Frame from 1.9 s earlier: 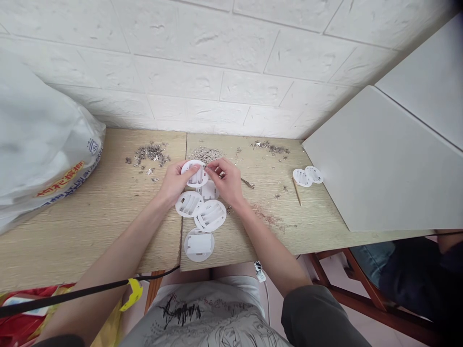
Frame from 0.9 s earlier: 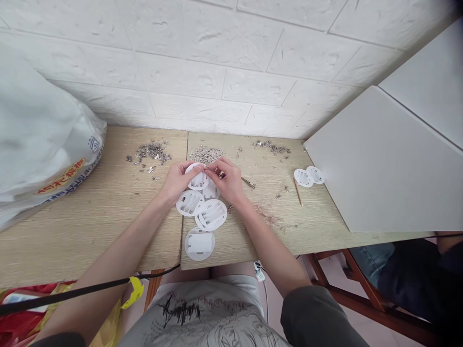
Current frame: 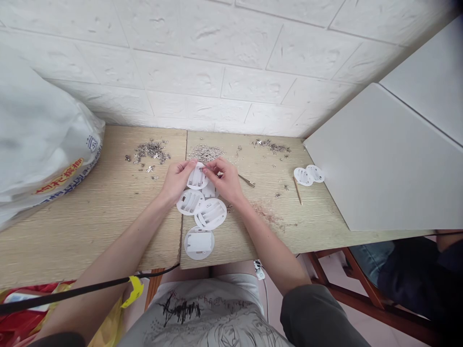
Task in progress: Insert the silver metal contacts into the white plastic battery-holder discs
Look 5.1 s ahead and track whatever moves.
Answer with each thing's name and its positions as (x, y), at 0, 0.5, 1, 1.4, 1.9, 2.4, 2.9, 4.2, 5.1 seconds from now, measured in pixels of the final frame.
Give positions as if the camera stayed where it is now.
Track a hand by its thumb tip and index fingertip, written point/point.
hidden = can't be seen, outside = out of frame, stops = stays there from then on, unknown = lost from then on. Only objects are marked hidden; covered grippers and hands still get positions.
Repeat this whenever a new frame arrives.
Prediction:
left hand: (200, 160)/(200, 172) (198, 159)/(196, 172) (201, 161)/(202, 171) (207, 165)/(207, 167) (206, 166)/(206, 171) (207, 166)/(207, 170) (207, 170)/(208, 172) (208, 172)/(208, 171) (198, 155)/(202, 165)
right hand: (204, 169)/(205, 171) (206, 166)/(206, 169) (204, 167)/(204, 169) (205, 167)/(205, 168) (204, 168)/(205, 170) (202, 168)/(207, 167) (202, 169)/(207, 167) (204, 168)/(212, 168) (213, 166)/(207, 166)

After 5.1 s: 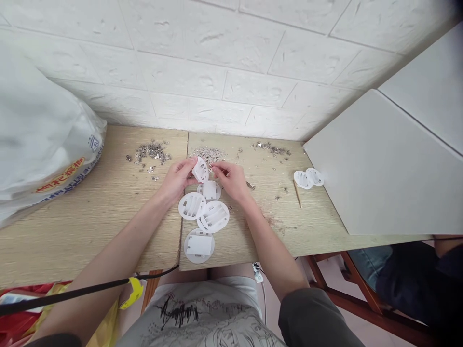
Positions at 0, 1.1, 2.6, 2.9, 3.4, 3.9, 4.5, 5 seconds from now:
left hand: (199, 157)/(203, 166) (200, 157)/(202, 166) (202, 159)/(203, 163) (205, 163)/(207, 165) (202, 159)/(205, 165) (190, 153)/(196, 160) (201, 159)/(204, 167) (198, 158)/(202, 165)
right hand: (214, 168)/(207, 168) (213, 172)/(208, 177) (213, 172)/(211, 179) (215, 173)/(213, 182) (215, 172)/(214, 180) (215, 172)/(213, 178) (212, 172)/(209, 172) (217, 168)/(215, 170)

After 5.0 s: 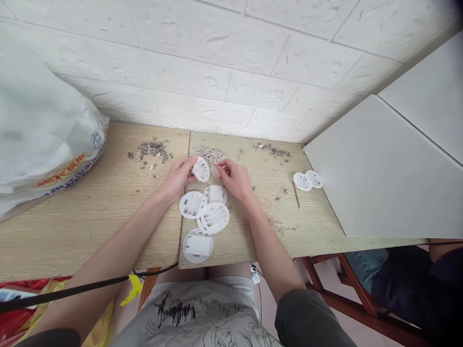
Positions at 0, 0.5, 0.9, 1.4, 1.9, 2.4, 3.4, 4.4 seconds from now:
white plastic battery-holder disc: (201, 170) (204, 175) (202, 179) (201, 180) (200, 181) (199, 181) (200, 183) (201, 185)
left hand: (200, 156)/(204, 164) (205, 166)/(209, 164) (204, 172)/(204, 174) (205, 174)/(204, 175) (202, 175)/(201, 176) stops
right hand: (218, 167)/(216, 169) (211, 169)/(210, 170) (210, 174)/(209, 171) (210, 177)/(208, 174) (209, 178)/(206, 174) (208, 177)/(209, 178) stops

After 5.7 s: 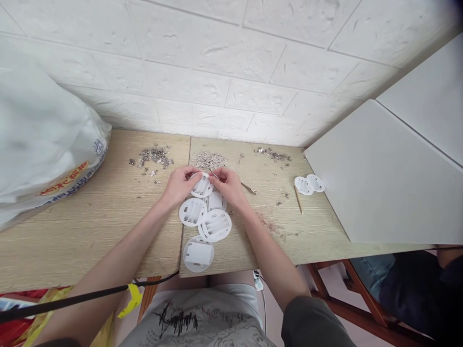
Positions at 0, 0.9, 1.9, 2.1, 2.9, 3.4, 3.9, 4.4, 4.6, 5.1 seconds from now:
white plastic battery-holder disc: (202, 185) (207, 177) (203, 187) stops
thin metal pick tool: (212, 174) (224, 169) hidden hidden hidden (214, 175) (211, 171) hidden hidden hidden
left hand: (204, 174)/(204, 175) (208, 172)/(209, 167) (204, 178)/(201, 179) (204, 179)/(201, 180) (204, 178)/(200, 179) (206, 177)/(202, 176) (205, 178)/(202, 177) (202, 179)/(200, 180) stops

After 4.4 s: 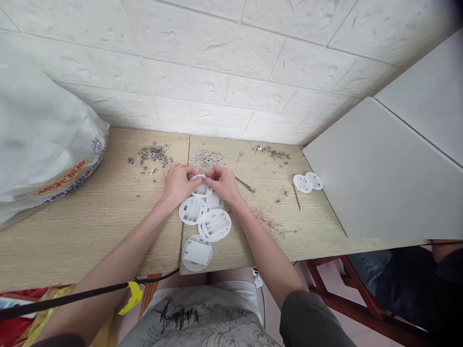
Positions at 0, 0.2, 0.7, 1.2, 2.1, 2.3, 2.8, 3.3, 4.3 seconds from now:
left hand: (202, 177)/(199, 179) (201, 177)/(199, 178) (202, 176)/(198, 178) (202, 176)/(197, 179) (201, 177)/(197, 180) (200, 178)/(197, 181) (200, 177)/(198, 180) (201, 177)/(198, 179) (203, 174)/(206, 170)
right hand: (206, 179)/(209, 180) (206, 179)/(207, 179) (206, 178)/(208, 180) (207, 179)/(207, 180) (205, 176)/(208, 180) (208, 171)/(209, 179) (216, 168)/(214, 169) (218, 168)/(216, 170) (210, 172)/(209, 174)

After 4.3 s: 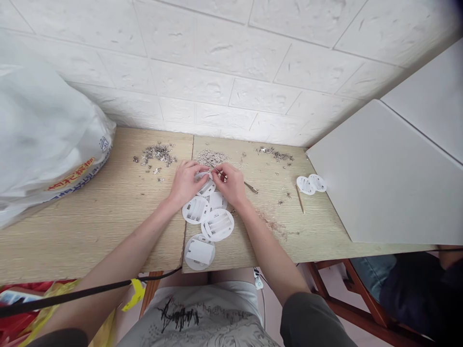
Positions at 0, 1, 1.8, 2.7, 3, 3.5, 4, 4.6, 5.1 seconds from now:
left hand: (207, 174)/(210, 170) (208, 171)/(210, 172) (204, 172)/(205, 172) (213, 170)/(208, 169) (213, 170)/(210, 170) (214, 172)/(212, 170) (216, 174)/(215, 172) (215, 172)/(214, 171) (220, 178)/(219, 169)

